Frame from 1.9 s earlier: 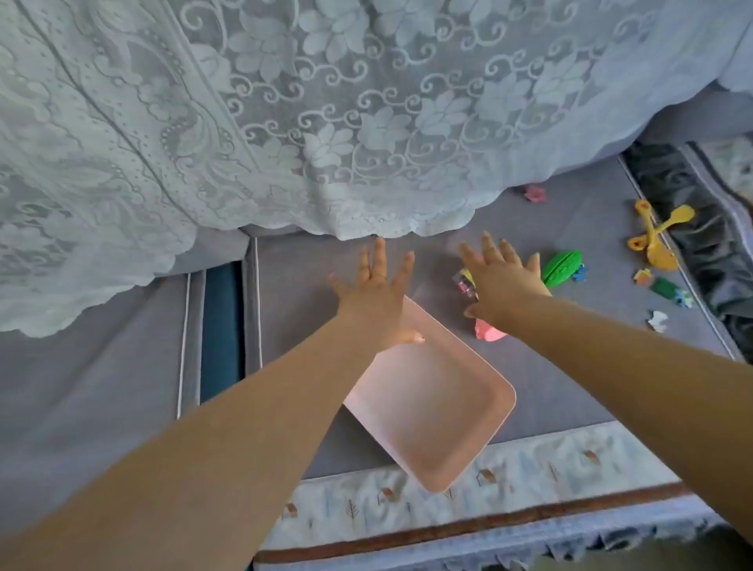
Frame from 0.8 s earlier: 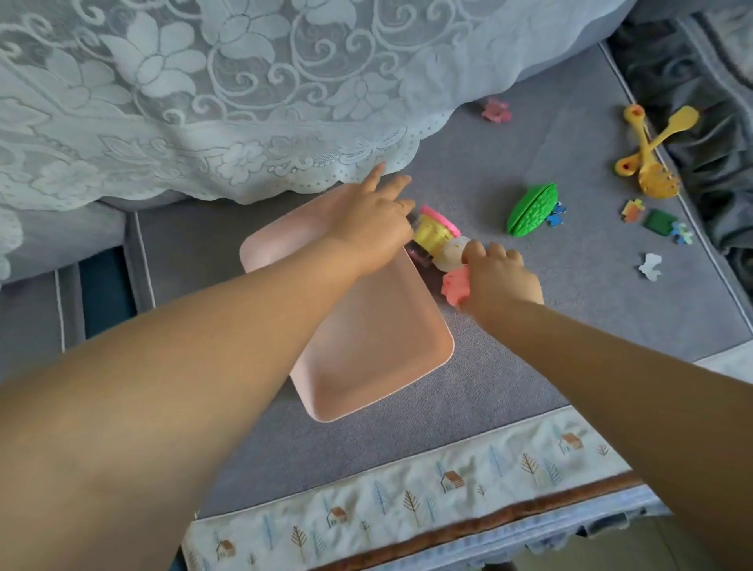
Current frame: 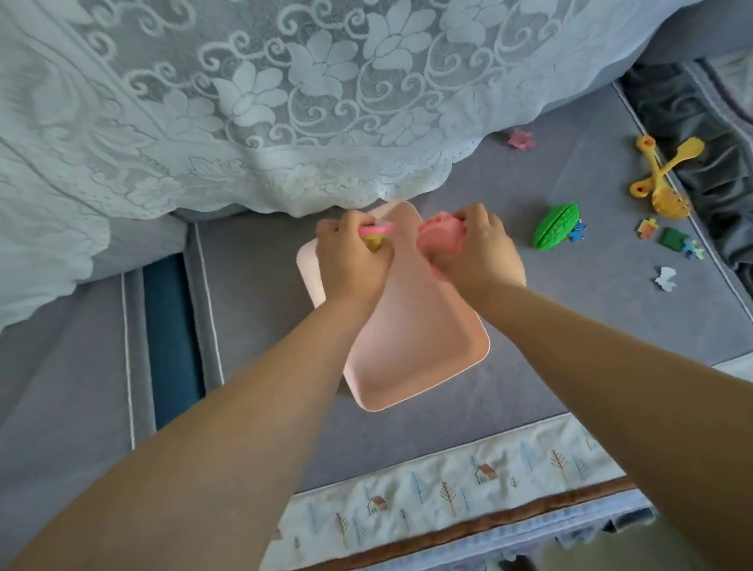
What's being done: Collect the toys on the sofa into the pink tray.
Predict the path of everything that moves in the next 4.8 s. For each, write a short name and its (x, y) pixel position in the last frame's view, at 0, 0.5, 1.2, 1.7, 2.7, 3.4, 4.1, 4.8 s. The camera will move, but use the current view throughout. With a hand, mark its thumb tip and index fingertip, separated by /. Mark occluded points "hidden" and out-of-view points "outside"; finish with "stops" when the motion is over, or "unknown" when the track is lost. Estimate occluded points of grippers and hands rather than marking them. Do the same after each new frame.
yellow tub with pink donut lid: (374, 235) (358, 256) (352, 259) (346, 256) (341, 262) stops
pink toy pig: (439, 235) (397, 240) (374, 266) (394, 238) stops
small white toy plate: (491, 262) (491, 262) (491, 262) (491, 262) hidden (352, 308) stops
green toy bitter gourd: (555, 225) (555, 225) (555, 225) (555, 225) (536, 234) (471, 261) (404, 289) (404, 289)
dark blue puzzle piece: (576, 232) (576, 232) (576, 232) (576, 232) (576, 232) (576, 232) (577, 233) (452, 266)
left hand: (387, 242)/(376, 223) (352, 266)/(357, 255) (353, 268)/(338, 255) (350, 280)/(333, 252) (518, 267)/(500, 242) (407, 270)/(388, 239) (512, 272)/(507, 256) (419, 276)/(393, 257)
right hand: (431, 246)/(455, 221) (413, 248)/(416, 225) (390, 276)/(380, 270) (408, 288)/(388, 268) (542, 241)/(558, 221) (487, 228)/(488, 226) (588, 239)/(581, 217) (452, 252)/(451, 248)

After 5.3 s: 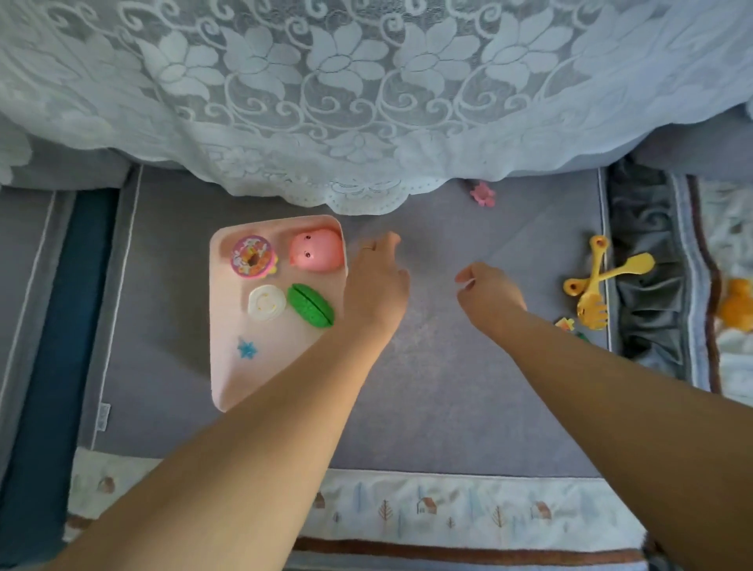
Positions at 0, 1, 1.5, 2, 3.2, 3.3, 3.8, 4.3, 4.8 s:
pink tray: (282, 308) (282, 308) (282, 308) (285, 311) (471, 306) stops
small pink toy figure: (482, 194) (475, 260) (318, 270) (261, 308) (429, 305) stops
yellow toy pasta spoon: (594, 286) (559, 297) (370, 304) (532, 331) stops
orange puzzle piece: (565, 324) (565, 324) (565, 324) (565, 324) (565, 324) (566, 328) (570, 302) (431, 348) (431, 348)
dark green square piece: (580, 346) (580, 346) (580, 346) (580, 346) (580, 346) (580, 346) (591, 322) (522, 334) (455, 346)
white puzzle piece: (558, 381) (558, 381) (558, 381) (558, 381) (558, 381) (558, 381) (558, 381) (558, 381) (535, 352)
left hand: (395, 266)/(393, 233) (468, 252)/(470, 247) (324, 271)/(314, 269) (296, 330)/(275, 307) (577, 329)/(575, 312) (566, 333)/(564, 319) (586, 313)/(588, 308) (554, 327)/(546, 293) (551, 388)/(554, 360)
right hand: (470, 289)/(459, 277) (573, 294)/(578, 284) (363, 285)/(371, 275) (352, 323)/(361, 308) (628, 345)/(614, 337) (597, 347)/(598, 334) (604, 323)/(601, 315) (625, 336)/(602, 321) (593, 368)/(601, 351)

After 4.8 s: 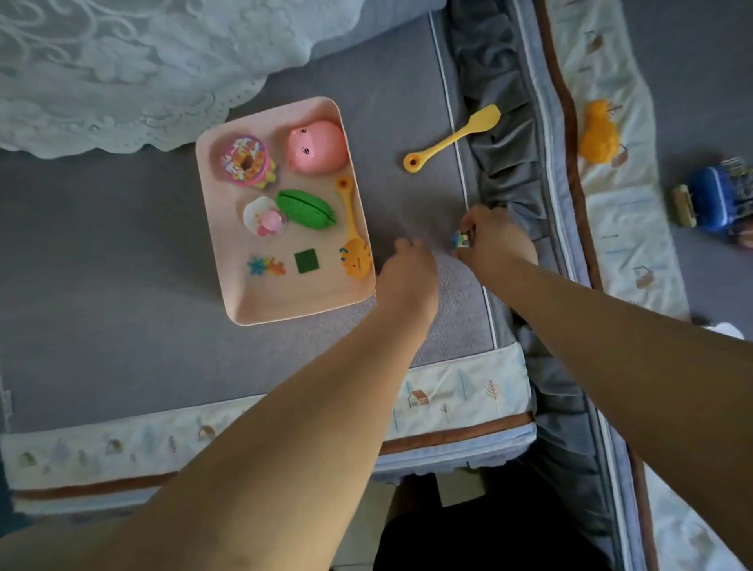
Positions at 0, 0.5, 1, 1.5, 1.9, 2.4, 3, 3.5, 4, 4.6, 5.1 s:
pink tray: (286, 212) (286, 212) (286, 212) (286, 212) (286, 212) (286, 212) (417, 178) (572, 232) (577, 237) stops
yellow toy spatula: (453, 138) (453, 138) (459, 134) (462, 133) (430, 140) (315, 260) (504, 305) stops
white puzzle piece: (368, 242) (305, 206) (290, 239) (290, 239) (290, 239) hidden hidden hidden hidden hidden hidden
blue and yellow puzzle piece: (461, 239) (366, 196) (322, 252) (322, 252) (322, 252) (322, 252) hidden hidden hidden hidden hidden
orange toy chicken: (599, 132) (599, 132) (599, 132) (596, 125) (514, 129) (605, 267) stops
blue model sailing ship: (714, 197) (714, 197) (714, 197) (714, 197) (714, 197) (714, 197) (714, 197) (714, 197) (717, 198) (685, 208) (629, 180)
small tub with donut-print lid: outside outside outside outside outside outside outside outside outside (745, 243) (731, 195)
left hand: (409, 277)/(413, 248) (311, 209)/(301, 196) (451, 145)/(450, 117) (446, 136)/(444, 122) (436, 123)/(431, 125) (291, 200)/(293, 201) (418, 211)/(418, 217) (619, 235)/(608, 245) (752, 194)/outside (698, 241)/(708, 164) (657, 224)/(639, 134)
right hand: (456, 247)/(466, 227) (370, 190)/(364, 182) (520, 167)/(508, 156) (599, 140)/(612, 101) (514, 124)/(535, 113) (354, 217)/(376, 180) (504, 236)/(496, 238) (672, 300)/(649, 288) outside outside outside

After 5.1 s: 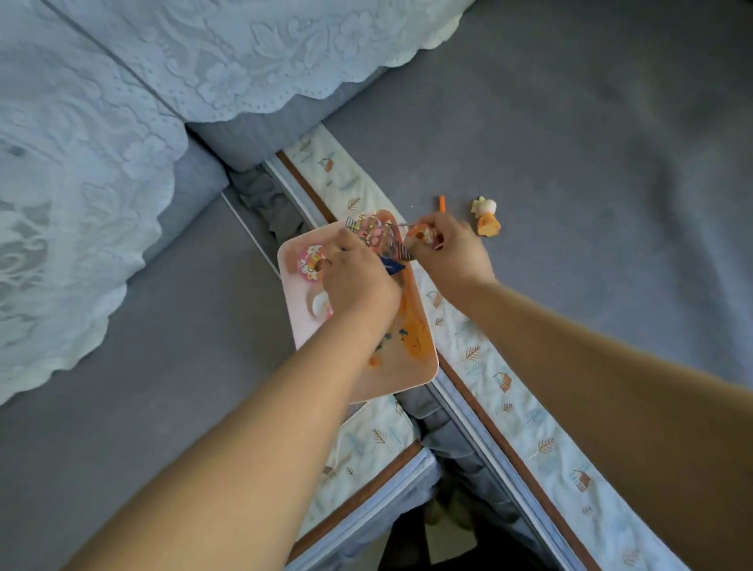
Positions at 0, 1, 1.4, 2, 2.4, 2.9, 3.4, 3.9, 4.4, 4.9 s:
pink tray: (359, 306) (359, 306) (359, 306) (359, 306) (359, 306) (359, 306) (359, 306) (362, 305) (436, 322) (747, 480)
blue model sailing ship: (381, 245) (341, 294) (326, 312) (326, 312) (326, 312) (326, 312) (326, 312) (340, 312) (398, 322) outside
small tub with donut-print lid: (426, 235) (359, 277) stops
orange and white toy drumstick: (487, 218) (488, 218) (481, 245) (421, 272) (380, 290) stops
beige puzzle piece: (478, 205) (478, 205) (478, 205) (478, 205) (478, 205) (496, 244) (394, 250) outside stops
white and lilac scalloped toy cake: (504, 324) (504, 324) (504, 324) (499, 319) (496, 316) (513, 290) (442, 271) outside stops
left hand: (388, 276)/(341, 232) (444, 218)/(447, 187) (443, 236)/(441, 225) (376, 245)/(364, 226) (468, 239)/(464, 205) (491, 249)/(484, 238) (393, 247)/(384, 250) (337, 320)/(333, 301) (387, 344)/(396, 323) (688, 434)/(717, 403)
right hand: (415, 234)/(419, 226) (482, 228)/(493, 200) (472, 255)/(485, 232) (438, 259)/(455, 241) (489, 323)/(515, 290) (502, 300)/(517, 277) (424, 276)/(441, 250) (423, 334)/(431, 319) (509, 398)/(494, 372) outside

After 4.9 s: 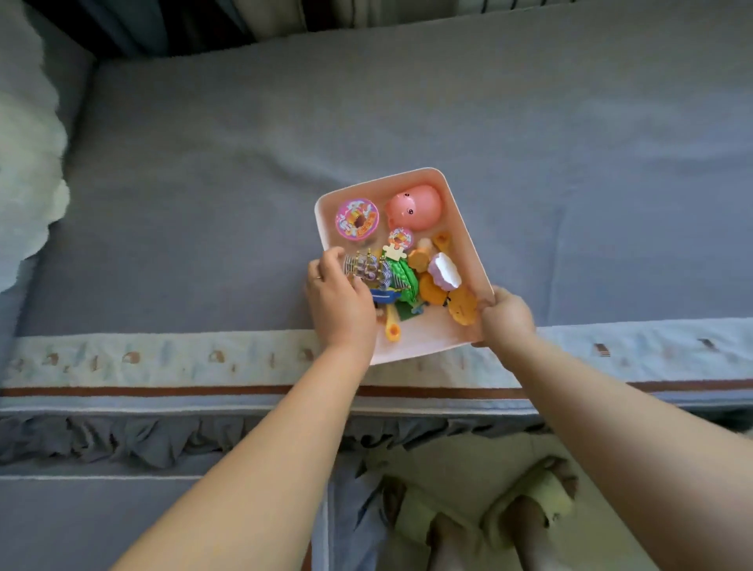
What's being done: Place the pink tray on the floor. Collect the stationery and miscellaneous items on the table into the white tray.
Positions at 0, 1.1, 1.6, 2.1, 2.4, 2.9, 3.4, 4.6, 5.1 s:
pink tray: (406, 266) outside outside outside outside outside outside stops
left hand: (352, 278)/(341, 251) outside outside outside outside outside outside outside outside
right hand: (486, 302)/(470, 294) outside outside outside outside outside outside outside outside

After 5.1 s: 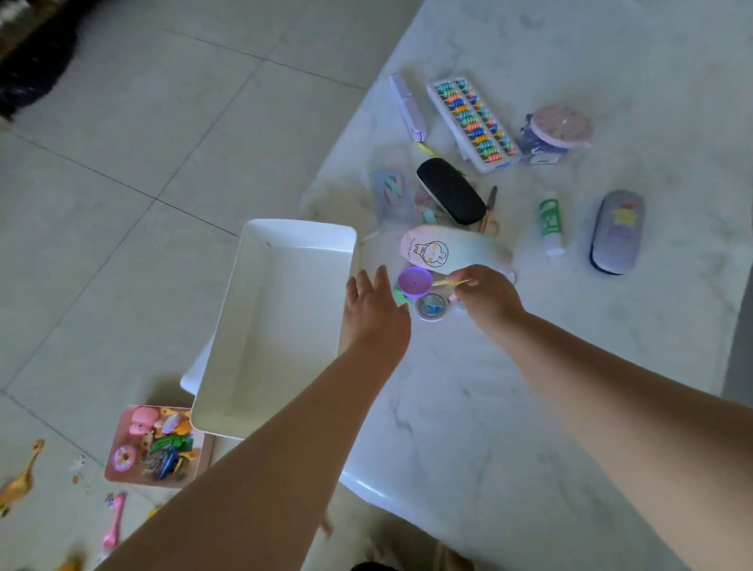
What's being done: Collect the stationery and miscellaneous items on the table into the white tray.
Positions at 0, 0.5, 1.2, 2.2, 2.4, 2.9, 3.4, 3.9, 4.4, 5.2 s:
white tray: (277, 327) (277, 327) (277, 327) (278, 324) (278, 321) (271, 308) stops
round purple lid: (414, 281) (423, 278) (322, 268) (281, 297) stops
pastel rabbit pencil pouch: (455, 251) (444, 254) (341, 230) (291, 254) (294, 248) (317, 237) (310, 235) stops
black and white glasses case: (451, 191) (451, 191) (451, 191) (451, 191) (451, 191) (451, 191) (449, 188) (397, 171) (305, 275) (307, 273)
left hand: (398, 303)/(376, 262) (433, 282)/(404, 263) (329, 271)/(305, 252) (237, 261)/(255, 234) (240, 259)/(257, 228) (300, 246)/(310, 222) (375, 209)/(390, 186) (366, 220)/(349, 152) (290, 288)/(301, 242) (379, 289)/(400, 271)
right hand: (461, 292)/(445, 280) (476, 255)/(476, 229) (366, 213)/(354, 199) (324, 233)/(330, 233) (345, 243)/(335, 222) (350, 245)/(342, 236) (450, 218)/(475, 184) (406, 179)/(401, 163) (389, 193)/(375, 210) (464, 284)/(454, 271)

